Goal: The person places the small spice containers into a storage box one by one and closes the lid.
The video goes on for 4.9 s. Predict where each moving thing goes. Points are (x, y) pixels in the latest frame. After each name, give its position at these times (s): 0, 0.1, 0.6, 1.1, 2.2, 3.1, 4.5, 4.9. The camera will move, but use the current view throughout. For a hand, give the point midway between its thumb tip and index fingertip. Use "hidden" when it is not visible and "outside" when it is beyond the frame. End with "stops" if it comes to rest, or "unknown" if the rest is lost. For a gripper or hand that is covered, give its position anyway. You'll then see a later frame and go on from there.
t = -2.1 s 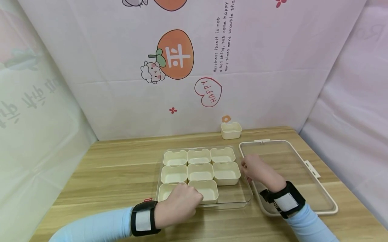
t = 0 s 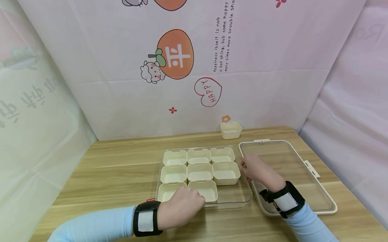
left hand: (197, 205) (197, 204) (198, 201) (213, 182) (229, 139) (228, 130) (231, 131) (231, 132)

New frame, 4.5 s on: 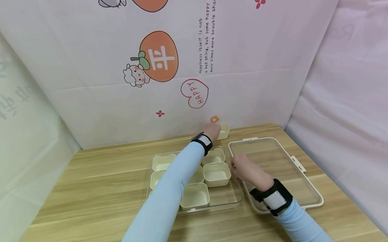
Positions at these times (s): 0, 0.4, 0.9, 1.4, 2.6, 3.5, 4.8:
small cream spice container: (222, 131) (221, 131) (219, 134) (217, 132) (207, 139) (213, 163) (223, 188)
left hand: (221, 132) (220, 132) (219, 133) (215, 130) (201, 146) (203, 173) (214, 198)

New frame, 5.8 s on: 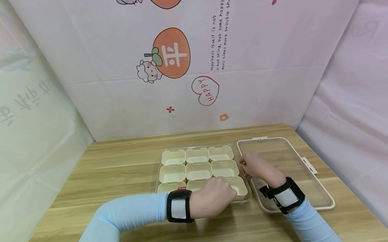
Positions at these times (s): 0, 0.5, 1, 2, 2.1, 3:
left hand: (228, 197) (228, 198) (228, 201) (229, 199) (228, 199) (183, 163)
right hand: (244, 169) (244, 169) (245, 169) (245, 169) (245, 169) (263, 161)

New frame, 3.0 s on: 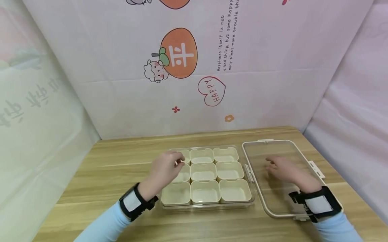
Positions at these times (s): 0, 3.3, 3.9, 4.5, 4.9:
clear lid with cream rim: (289, 176) hidden (284, 170) (282, 164) (279, 159)
left hand: (188, 164) (170, 163) stops

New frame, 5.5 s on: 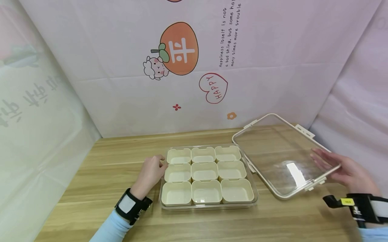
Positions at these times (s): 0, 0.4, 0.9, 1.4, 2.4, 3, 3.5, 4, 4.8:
clear lid with cream rim: (283, 155) (283, 155) (284, 154) (286, 151) (273, 153) (257, 158) (248, 160) (238, 160) (221, 168)
left hand: (170, 163) (170, 163) (170, 163) (170, 163) (170, 163) (169, 166) (168, 167) (163, 168) (152, 166)
right hand: (327, 151) (328, 152) (327, 151) (332, 150) (312, 141) (293, 139) (282, 137) (270, 135) (250, 138)

